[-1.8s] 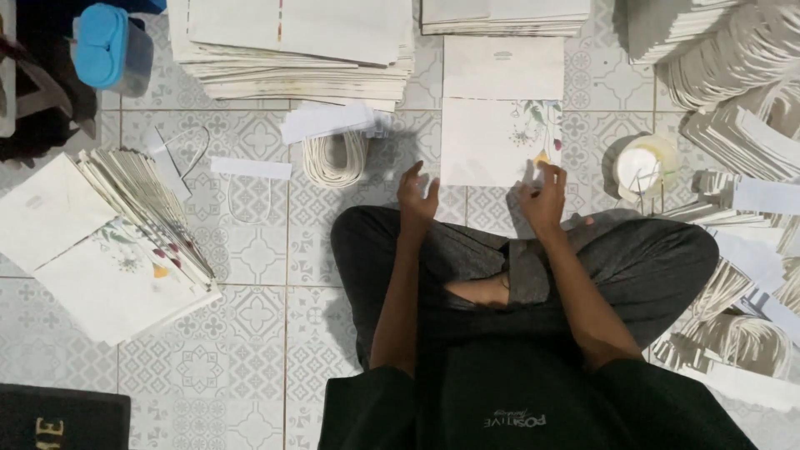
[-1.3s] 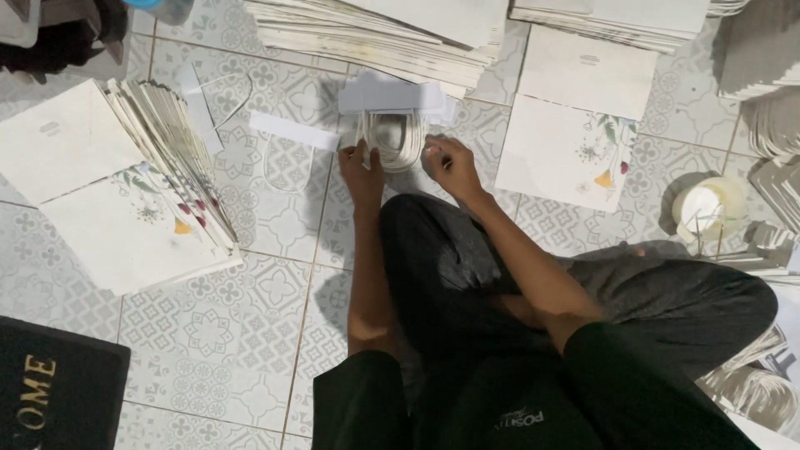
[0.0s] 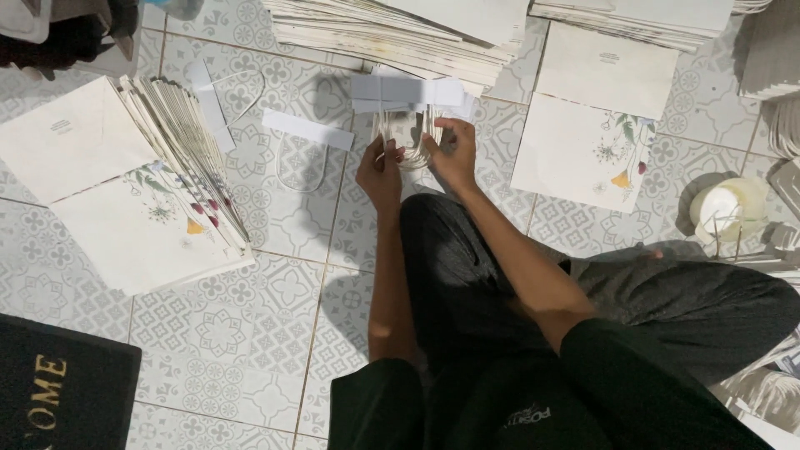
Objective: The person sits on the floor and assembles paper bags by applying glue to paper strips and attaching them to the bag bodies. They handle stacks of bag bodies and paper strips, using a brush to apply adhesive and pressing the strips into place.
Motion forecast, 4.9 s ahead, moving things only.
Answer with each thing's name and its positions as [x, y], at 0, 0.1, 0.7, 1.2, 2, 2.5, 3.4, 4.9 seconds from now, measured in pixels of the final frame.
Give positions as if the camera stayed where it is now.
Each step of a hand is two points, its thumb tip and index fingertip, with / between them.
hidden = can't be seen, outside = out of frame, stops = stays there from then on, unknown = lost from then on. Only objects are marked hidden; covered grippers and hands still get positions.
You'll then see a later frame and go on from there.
cord handle with white paper strip: [406, 91] [412, 89] [512, 132] [507, 145] [544, 151] [550, 152] [611, 179] [619, 180]
thin glue brush: hidden hidden hidden hidden hidden hidden [719, 220] [739, 221]
left hand: [390, 145]/[381, 138] [396, 144]/[387, 139] [484, 168]/[473, 145] [484, 189]/[473, 189] [541, 161]/[536, 168] [541, 146]/[530, 158] [578, 178]/[584, 188] [594, 177]/[595, 187]
right hand: [424, 134]/[435, 120] [433, 131]/[443, 122] [526, 168]/[524, 163] [529, 171]/[529, 172] [570, 181]/[566, 172] [591, 200]/[592, 176] [701, 231]/[714, 234] [742, 239]/[742, 239]

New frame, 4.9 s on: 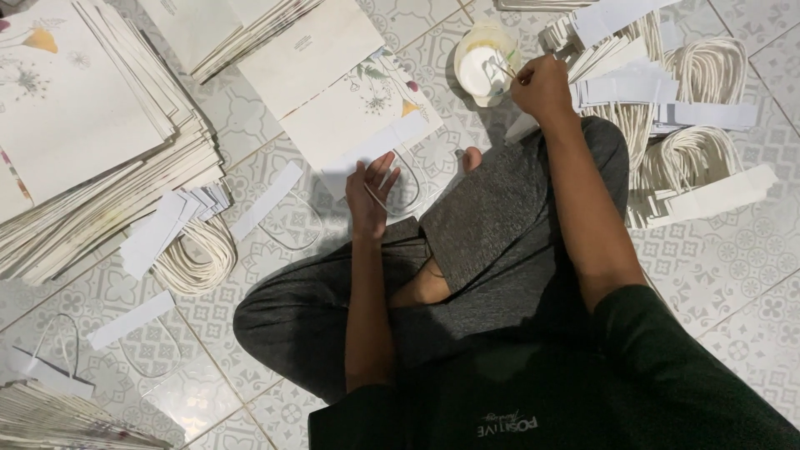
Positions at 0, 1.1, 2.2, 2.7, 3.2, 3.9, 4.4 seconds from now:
cord handle with white paper strip: [379, 144] [366, 142] stops
thin glue brush: [504, 71] [375, 145] [381, 146] [393, 137] [377, 154] [391, 142] [386, 149]
left hand: [356, 163]/[372, 163] [361, 160]/[367, 164] [360, 161]/[364, 167] stops
right hand: [520, 82]/[520, 82] [418, 153]/[411, 157] [417, 151]/[415, 156] [424, 146]/[422, 148] [409, 158]/[405, 162] [423, 149]/[418, 154] [415, 156]/[411, 162]

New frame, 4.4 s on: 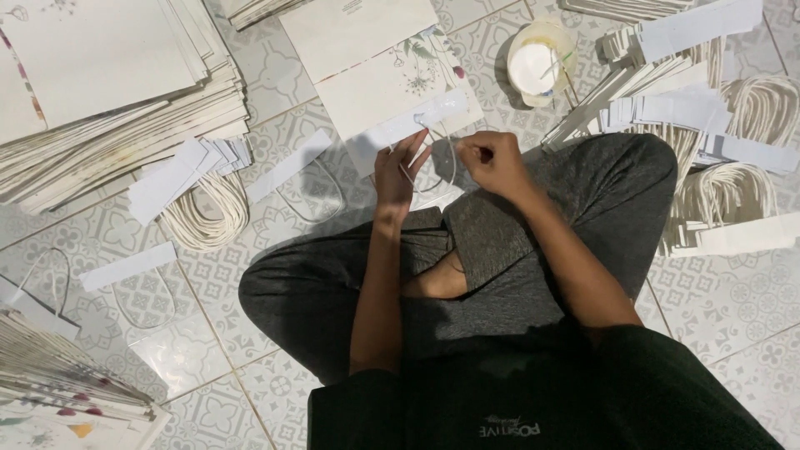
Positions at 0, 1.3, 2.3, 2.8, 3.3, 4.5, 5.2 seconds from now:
cord handle with white paper strip: [411, 121] [411, 120] [403, 119] [485, 67] [464, 84] [408, 182] [416, 136]
thin glue brush: [439, 131] [454, 122] [544, 92] stops
left hand: [403, 144]/[398, 146] [403, 145]/[401, 142] [399, 139]/[405, 143] [411, 147]/[394, 132] [401, 159]/[382, 132] [374, 122]/[376, 113] [380, 124]/[380, 115]
right hand: [463, 144]/[458, 149] [479, 137]/[477, 140] [456, 132]/[445, 148] [459, 134]/[456, 132] [450, 153]/[446, 152] [425, 233]/[425, 241] [428, 179]/[436, 192]

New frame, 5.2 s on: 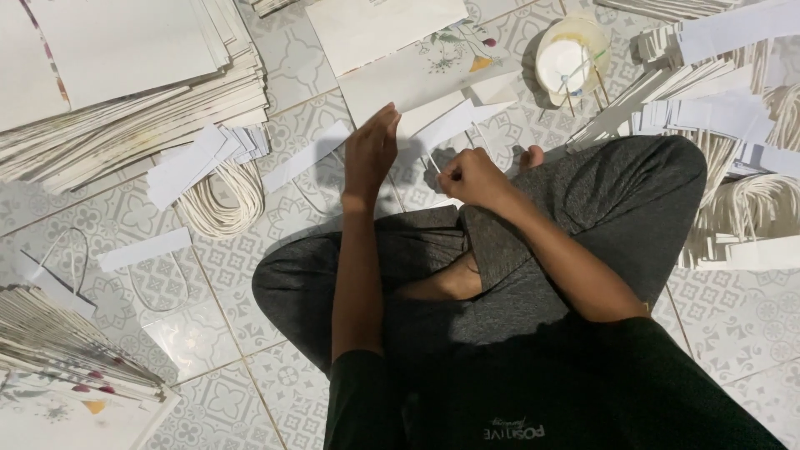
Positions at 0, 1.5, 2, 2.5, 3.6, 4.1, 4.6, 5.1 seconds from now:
left hand: [397, 120]/[397, 112] [409, 130]/[407, 131] [401, 120]/[399, 126] stops
right hand: [442, 179]/[449, 192] [436, 175]/[441, 178] [471, 147]/[471, 143] [482, 152]/[479, 148] stops

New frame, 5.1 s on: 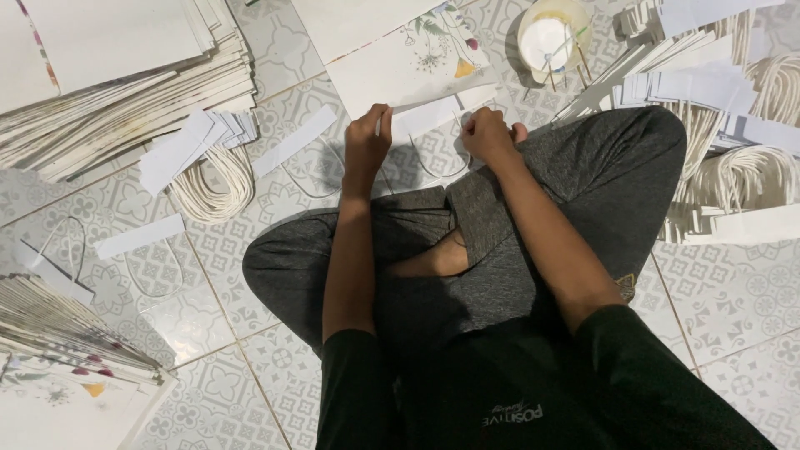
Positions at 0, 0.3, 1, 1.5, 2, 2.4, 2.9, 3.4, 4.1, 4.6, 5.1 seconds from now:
cord handle with white paper strip: [425, 119] [424, 121] [431, 147] stops
cord handle with white paper strip: [294, 140] [294, 140] [294, 140] [294, 140] [294, 140] [294, 140] [294, 140] [294, 140] [294, 140] [292, 123] [406, 60]
left hand: [391, 107]/[389, 113] [395, 113]/[392, 118] [409, 139]/[403, 128] [402, 139]/[402, 127] [403, 153]/[404, 135] [403, 149]/[398, 137] [405, 146]/[397, 131] [408, 155]/[392, 127] [307, 166]/[290, 180] [274, 147]/[279, 153] [380, 93]/[384, 98]
right hand: [470, 134]/[468, 133] [470, 134]/[467, 133] [468, 139]/[466, 137] [466, 138]/[464, 133] [409, 158]/[401, 132] [441, 131]/[443, 107] [418, 153]/[397, 130] [457, 138]/[449, 104] [375, 167]/[382, 170] [460, 103]/[454, 94] [550, 82]/[570, 83]

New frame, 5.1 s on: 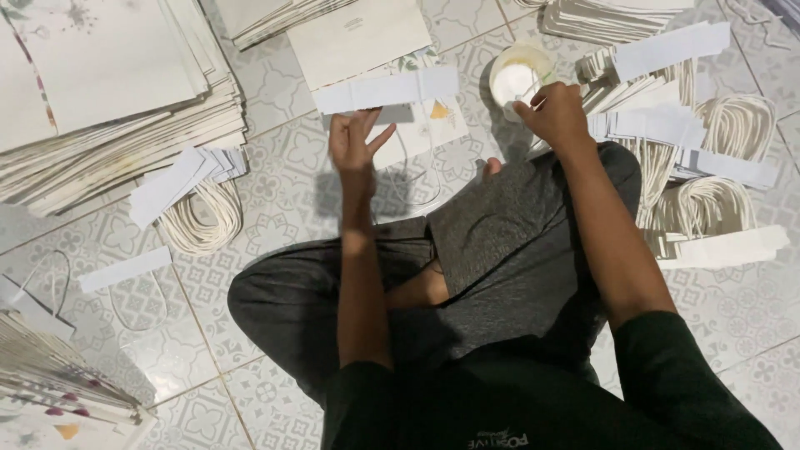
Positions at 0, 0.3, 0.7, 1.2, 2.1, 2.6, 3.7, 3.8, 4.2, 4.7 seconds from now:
cord handle with white paper strip: [385, 90] [434, 118] [437, 112] [453, 114] [449, 109] [449, 113] [440, 111] [440, 110] [441, 112] [431, 112]
thin glue brush: [525, 98] [526, 105] [530, 93] [542, 94] [450, 128] [459, 123] [487, 112] [487, 111] [472, 119] [499, 108]
left hand: [362, 119]/[367, 125] [415, 130]/[413, 138] [412, 126]/[423, 138] [431, 128]/[437, 119] [431, 130]/[418, 113] [433, 133]/[419, 115] [424, 129]/[417, 117] [424, 128]/[418, 117] [424, 132]/[418, 120] [413, 131]/[411, 122]
right hand: [519, 108]/[538, 109] [520, 123]/[534, 119] [540, 112]/[540, 111] [548, 113]/[552, 117] [481, 141]/[478, 142] [487, 134]/[487, 140] [511, 125]/[510, 135] [511, 126]/[511, 135] [497, 134]/[498, 141] [521, 122]/[519, 131]

